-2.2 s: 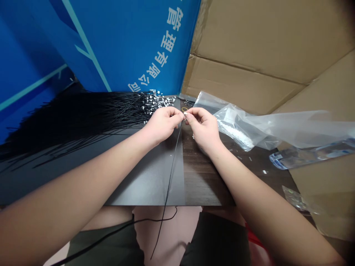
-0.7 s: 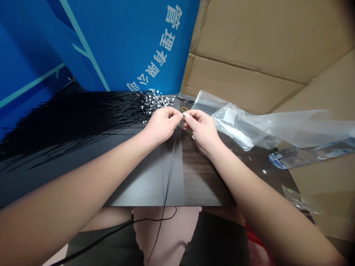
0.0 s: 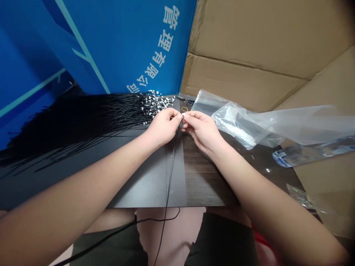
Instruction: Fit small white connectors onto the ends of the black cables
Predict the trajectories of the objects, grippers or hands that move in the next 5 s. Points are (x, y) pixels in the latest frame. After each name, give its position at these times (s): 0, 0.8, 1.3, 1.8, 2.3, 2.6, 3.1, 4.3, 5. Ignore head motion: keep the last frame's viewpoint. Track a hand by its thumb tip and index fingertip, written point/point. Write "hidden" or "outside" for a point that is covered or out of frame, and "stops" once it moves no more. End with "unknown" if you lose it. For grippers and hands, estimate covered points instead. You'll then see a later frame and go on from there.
thin black cable: (169, 189) (169, 190) (168, 190) (169, 191) (143, 186) stops

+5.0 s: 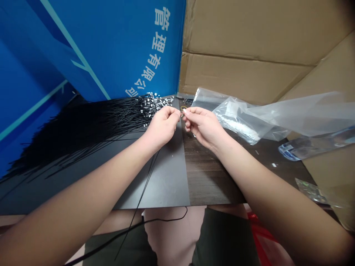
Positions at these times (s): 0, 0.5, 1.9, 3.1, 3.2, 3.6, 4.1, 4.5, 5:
right hand: (181, 112)/(185, 115) (181, 112)/(185, 116) (181, 116)/(186, 118) (178, 119)/(181, 121) (178, 118)/(181, 121) (178, 117)/(181, 121) (180, 120)/(182, 123) (183, 116)/(186, 118) (183, 119)/(188, 121)

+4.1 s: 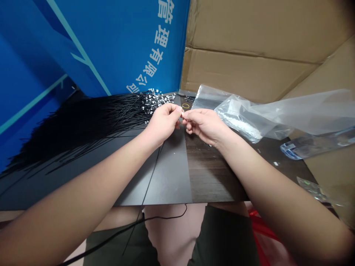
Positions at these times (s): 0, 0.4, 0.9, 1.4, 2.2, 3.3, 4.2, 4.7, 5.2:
thin black cable: (150, 181) (149, 184) (147, 186) (146, 187) (145, 187) (146, 187) (145, 188) stops
small white connector: (183, 113) (187, 110) (187, 113) (187, 116) (187, 117) stops
left hand: (181, 110)/(181, 115) (182, 114)/(181, 117) (184, 115)/(182, 119) (185, 117)/(182, 120) (184, 118)/(182, 122) (184, 119)/(183, 122) (183, 120)/(183, 122) (187, 119)/(186, 122) (184, 121)/(184, 124)

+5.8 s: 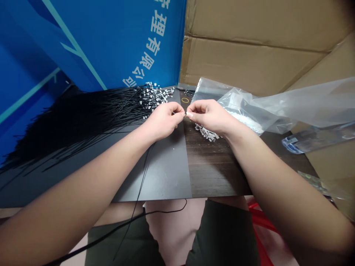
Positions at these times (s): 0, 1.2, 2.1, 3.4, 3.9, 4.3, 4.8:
thin black cable: (141, 183) (141, 184) (142, 182) (131, 115) stops
small white connector: hidden hidden hidden hidden (191, 119) (186, 109) (185, 107)
left hand: (184, 116)/(184, 120) (184, 118)/(184, 121) (186, 113)/(183, 118) (185, 114)/(186, 118) (185, 117)/(186, 119) (187, 108)/(184, 121) (187, 109)/(186, 114)
right hand: (187, 117)/(189, 118) (186, 119)/(190, 121) (185, 114)/(187, 116) (206, 123)/(203, 124) (194, 117)/(194, 120) (188, 112)/(187, 114) (186, 111)/(187, 113)

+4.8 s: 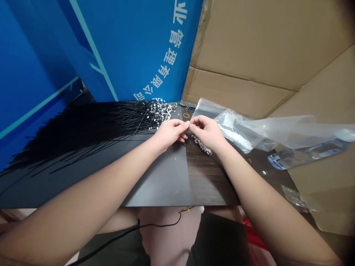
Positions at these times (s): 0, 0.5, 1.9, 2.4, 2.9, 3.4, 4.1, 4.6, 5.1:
small white connector: (189, 123) (187, 124) (184, 124) (175, 114) (176, 111) (185, 117) (189, 119) (191, 121) (189, 122)
thin black cable: hidden hidden hidden (188, 93) (202, 134) (219, 184) (220, 186) stops
left hand: (190, 124)/(189, 129) (186, 124)/(185, 130) (185, 124)/(183, 130) (175, 113)/(175, 120) (176, 111)/(175, 115) (189, 118)/(187, 120) (194, 118)/(188, 123) (195, 122)/(189, 125) (193, 122)/(187, 125)
right hand: (189, 126)/(189, 127) (194, 110)/(193, 112) (190, 105)/(189, 106) (215, 44)/(208, 43) unknown

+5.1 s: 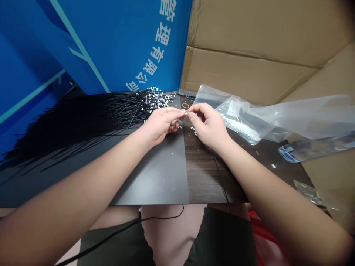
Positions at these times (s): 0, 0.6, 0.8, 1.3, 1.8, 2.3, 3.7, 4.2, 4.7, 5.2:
thin black cable: (222, 183) (221, 183) (221, 183) (220, 179) (219, 178) (219, 177) (222, 175) stops
right hand: (189, 114)/(188, 117) (183, 118)/(183, 120) (183, 118)/(184, 122) (183, 119)/(184, 124) (182, 117)/(184, 122) (183, 117)/(188, 124) stops

